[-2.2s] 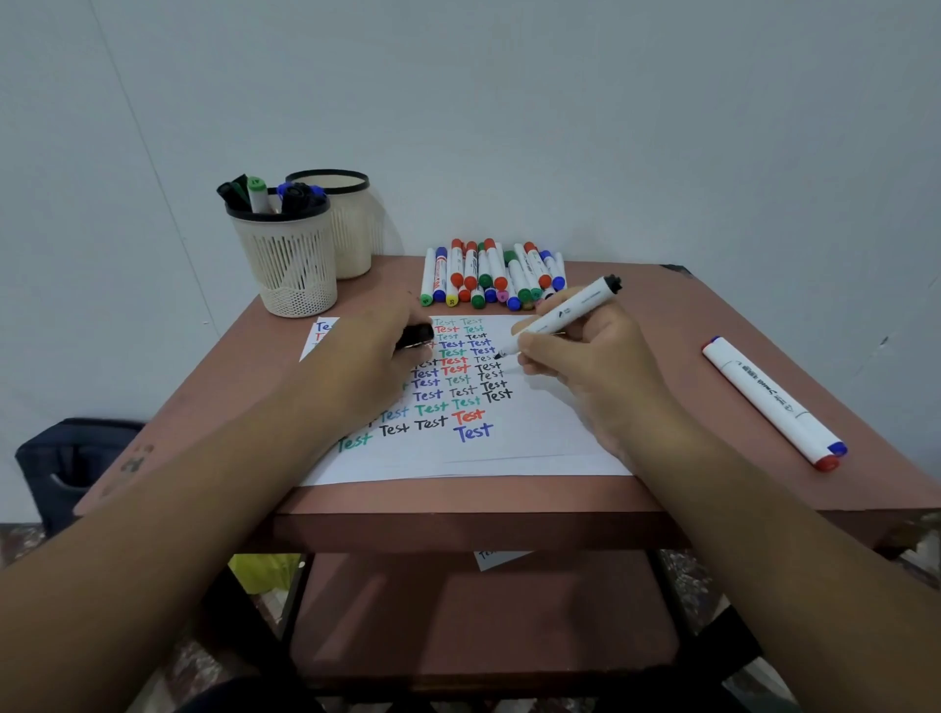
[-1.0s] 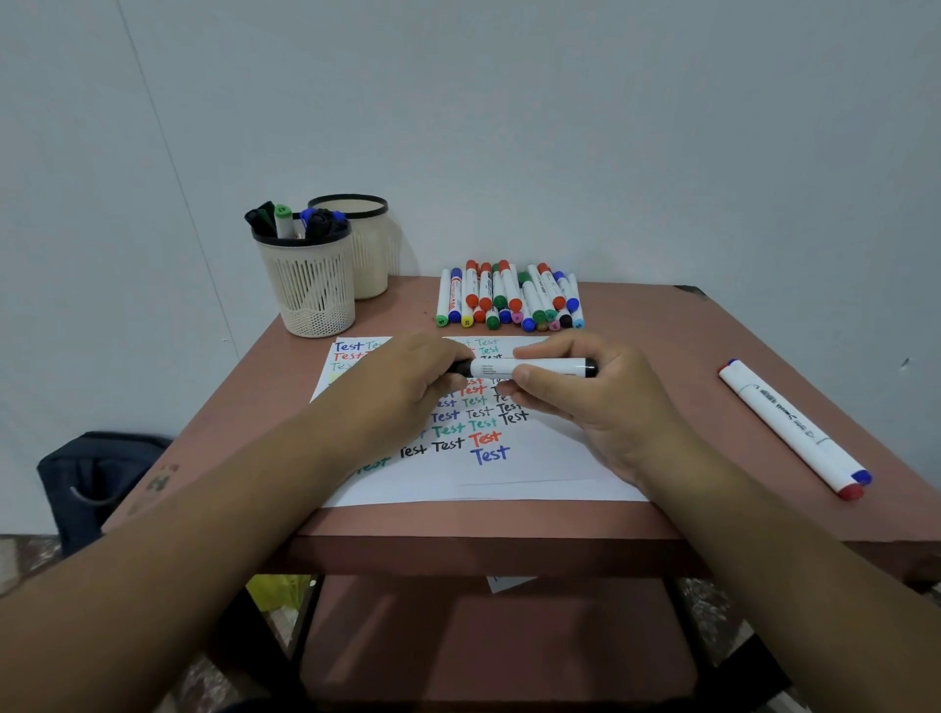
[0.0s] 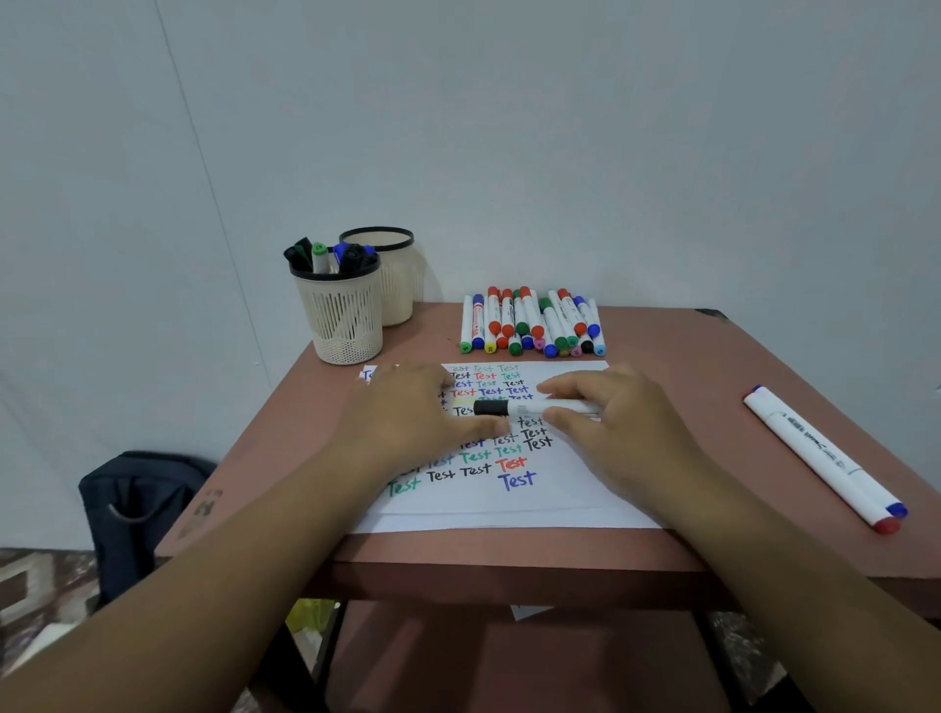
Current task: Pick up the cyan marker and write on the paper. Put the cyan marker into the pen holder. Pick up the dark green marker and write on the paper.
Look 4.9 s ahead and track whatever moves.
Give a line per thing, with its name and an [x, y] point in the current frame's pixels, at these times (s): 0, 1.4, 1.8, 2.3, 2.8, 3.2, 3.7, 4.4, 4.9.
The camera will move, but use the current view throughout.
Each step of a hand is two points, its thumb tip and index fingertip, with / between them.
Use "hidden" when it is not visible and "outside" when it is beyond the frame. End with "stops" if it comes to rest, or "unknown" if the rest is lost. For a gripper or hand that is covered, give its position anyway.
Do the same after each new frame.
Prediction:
white marker with black cap: [535, 407] [345, 214] [321, 257] stops
white marker with green ends: [466, 323] [466, 323] [466, 323] [465, 331] [453, 315] [437, 295] [436, 300] [605, 362] [594, 372]
left hand: [519, 422]/[454, 386] [401, 372]/[394, 356] [402, 374]/[391, 347] [403, 377]/[391, 347] [401, 373]/[394, 353] [416, 352]/[405, 311] [417, 347]/[409, 331] [468, 414]/[455, 385] [464, 418]/[455, 395]
right hand: [547, 404]/[536, 382] [341, 236]/[340, 161] [365, 238]/[339, 217] [480, 333]/[435, 343] [461, 326]/[448, 319] [477, 264]/[474, 261] [444, 286]/[437, 289] [546, 405]/[566, 374] [536, 423]/[555, 392]

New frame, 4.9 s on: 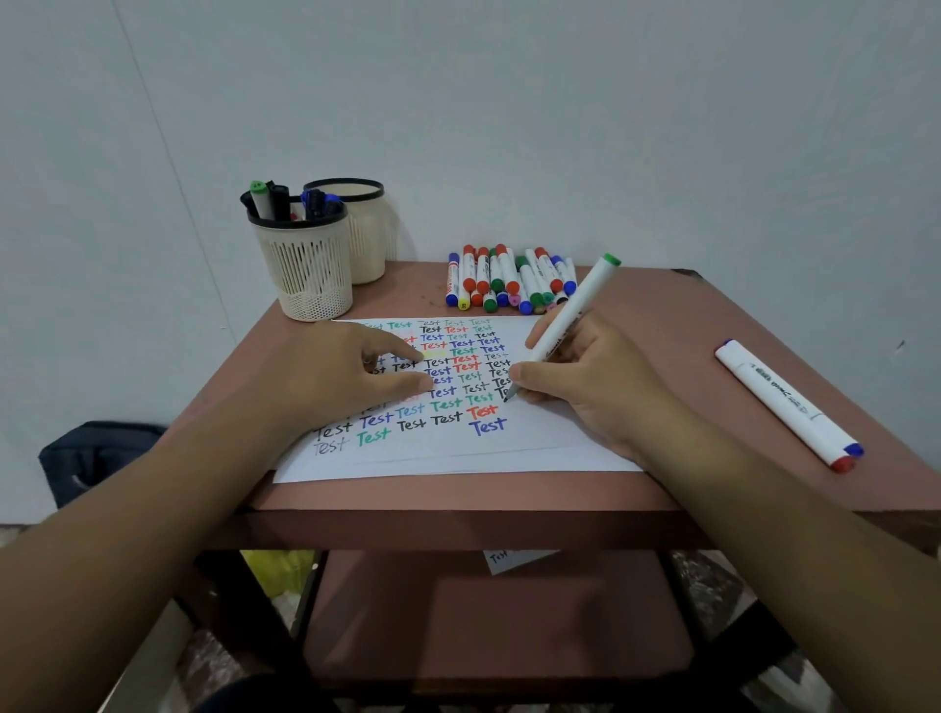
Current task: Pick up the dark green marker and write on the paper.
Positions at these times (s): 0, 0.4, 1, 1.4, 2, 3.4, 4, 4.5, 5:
right hand: [508, 374]/[528, 342] [510, 373]/[528, 343] [514, 370]/[531, 341] [513, 374]/[532, 344] [511, 372]/[528, 343] [520, 373]/[537, 343] [525, 360]/[544, 334] stops

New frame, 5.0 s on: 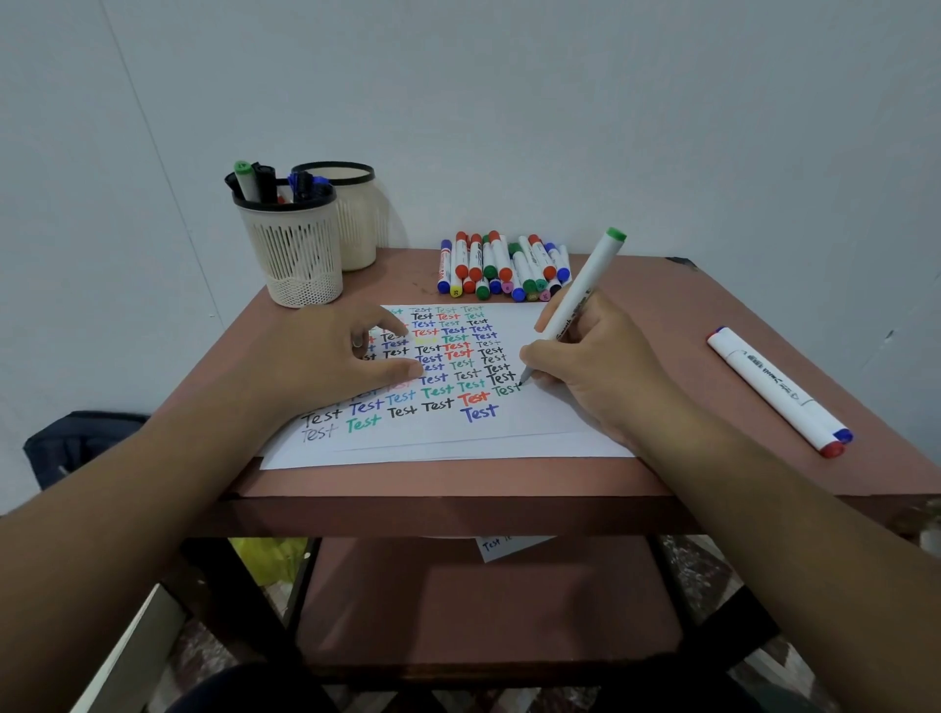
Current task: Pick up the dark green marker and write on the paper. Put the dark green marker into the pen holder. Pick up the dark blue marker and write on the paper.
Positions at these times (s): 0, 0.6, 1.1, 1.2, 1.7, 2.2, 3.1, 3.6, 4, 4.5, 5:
white marker with green ends: [573, 300] [575, 279] [459, 266] [452, 268] [434, 274] [433, 274] [358, 140] [281, 92] [292, 168] stops
left hand: [423, 360]/[410, 329] [371, 327]/[371, 261] [377, 325]/[368, 254] [376, 325]/[370, 255] [373, 325]/[371, 258] [380, 322]/[375, 299] [394, 331]/[356, 299] [388, 322]/[359, 305] [389, 325]/[361, 314] [388, 318]/[364, 302] [386, 317]/[358, 296]
right hand: [519, 351]/[534, 323] [514, 303]/[522, 291] [414, 285]/[430, 276] [404, 290]/[418, 284] [389, 301]/[405, 288] [404, 283]/[466, 254] [362, 159]/[352, 126] [282, 87]/outside [305, 154]/[284, 119] [446, 281]/[421, 274] [435, 276]/[451, 289]

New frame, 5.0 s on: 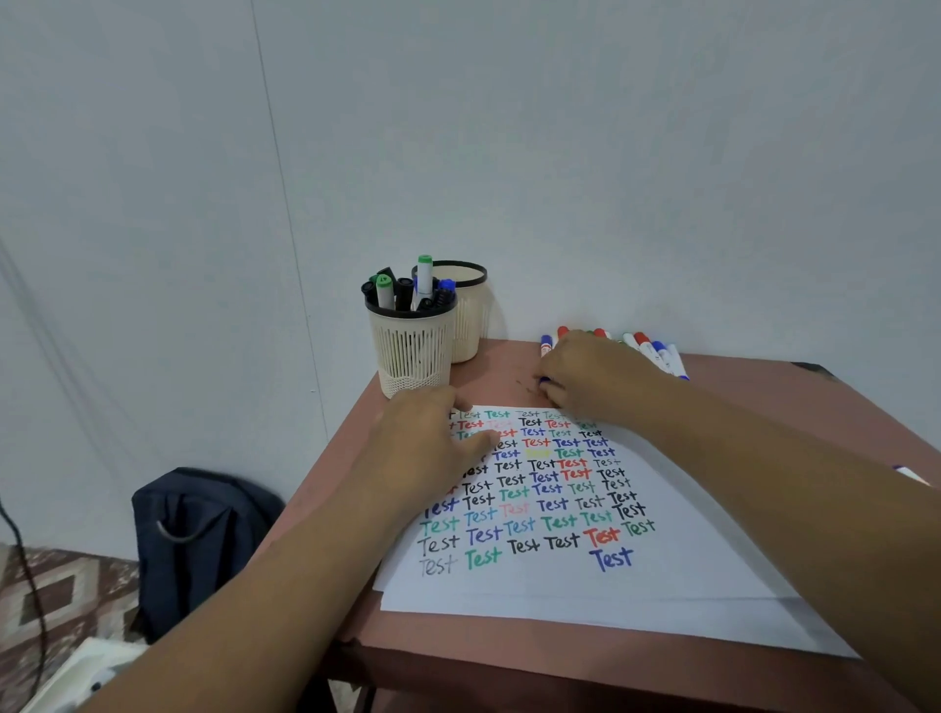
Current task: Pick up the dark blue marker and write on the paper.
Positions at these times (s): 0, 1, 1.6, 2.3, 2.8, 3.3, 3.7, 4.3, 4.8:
blue-capped marker with red band: [545, 365] [549, 386] [626, 412] [824, 537] [815, 547] [813, 546] [822, 542] [819, 544] [820, 535]
left hand: [500, 427]/[469, 399] [499, 403]/[496, 408] [546, 455]/[513, 394] [531, 458]/[508, 440] stops
right hand: [542, 378]/[557, 390] [539, 373]/[536, 369] [603, 384]/[614, 378] [681, 506]/[703, 471] [679, 509]/[698, 477] [675, 505]/[698, 474] [687, 499]/[709, 470] [684, 505]/[702, 475] [692, 500]/[712, 472]

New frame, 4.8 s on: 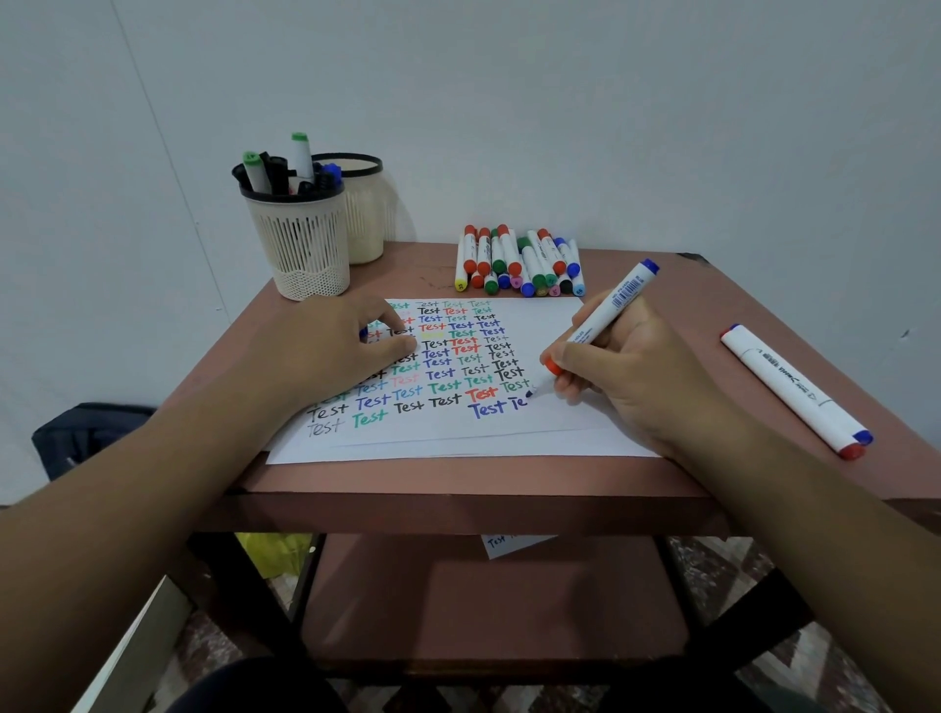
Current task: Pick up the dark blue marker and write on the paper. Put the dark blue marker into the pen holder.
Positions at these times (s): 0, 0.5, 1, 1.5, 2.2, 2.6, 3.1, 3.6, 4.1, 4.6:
blue-capped marker with red band: [597, 320] [596, 321] [604, 317] [602, 321] [609, 303] [513, 240] [444, 255] [441, 264] [436, 257] [414, 277]
left hand: [416, 332]/[402, 327] [416, 332]/[401, 326] [418, 332]/[401, 328] [418, 332]/[402, 328] [376, 318]/[381, 284] [387, 307]/[387, 294] [390, 306]/[388, 300] [369, 311]/[374, 314] [384, 296]/[388, 296] [378, 287]/[378, 260]
right hand: [557, 354]/[574, 328] [556, 357]/[574, 329] [562, 347]/[581, 324] [562, 357]/[577, 330] [564, 327]/[585, 308] [470, 259]/[496, 240] [410, 263]/[430, 255] [400, 281]/[420, 268] [438, 257]/[490, 206] [425, 280]/[434, 263]

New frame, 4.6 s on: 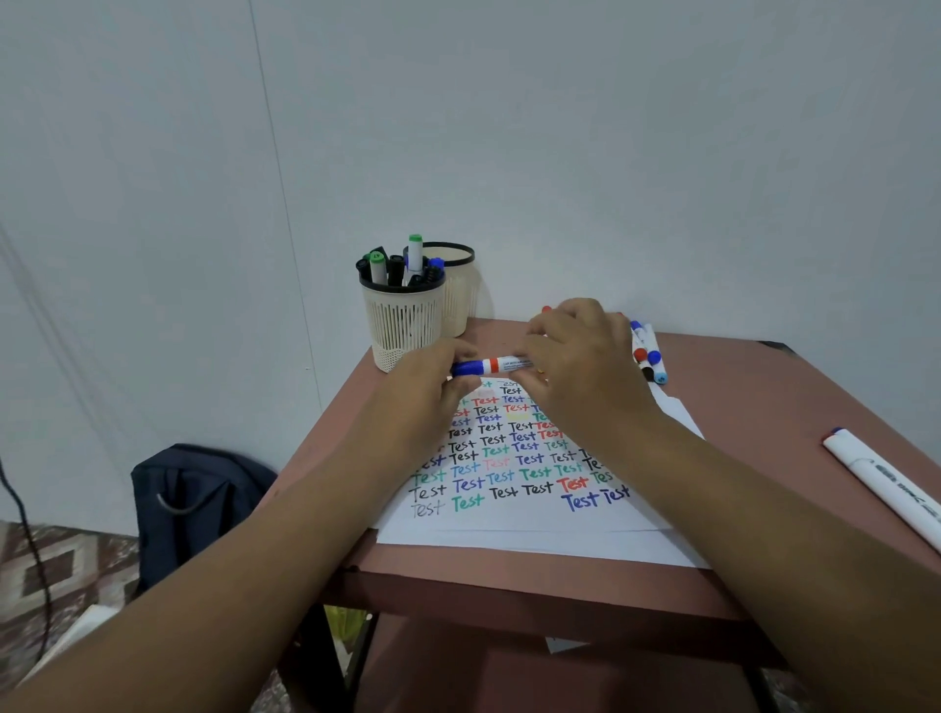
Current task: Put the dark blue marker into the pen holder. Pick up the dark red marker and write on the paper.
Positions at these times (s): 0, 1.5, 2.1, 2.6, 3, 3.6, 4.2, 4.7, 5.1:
blue-capped marker with red band: [509, 365] [420, 210] [409, 266] stops
white marker with yellow ends: [545, 347] [545, 347] [545, 347] [541, 346] [526, 343] [503, 321] [515, 329] [659, 334] [667, 335]
white paper covered in colorful Test words: [544, 465] [544, 465] [544, 465] [544, 465] [544, 465] [544, 465] [544, 465] [544, 465] [554, 496]
left hand: [475, 372]/[475, 347] [474, 395]/[451, 374] [477, 395]/[456, 376] [478, 396]/[456, 379] [477, 392]/[450, 370] [479, 373]/[463, 327] [479, 358]/[479, 347] [523, 423]/[504, 390] [556, 427]/[534, 388]
right hand: [517, 367]/[527, 352] [420, 219]/[428, 182] [516, 310]/[483, 314] [548, 376]/[519, 371] [525, 353]/[512, 351] [555, 279]/[543, 276] [523, 314]/[516, 315] [630, 328]/[630, 327] [614, 363]/[633, 339]

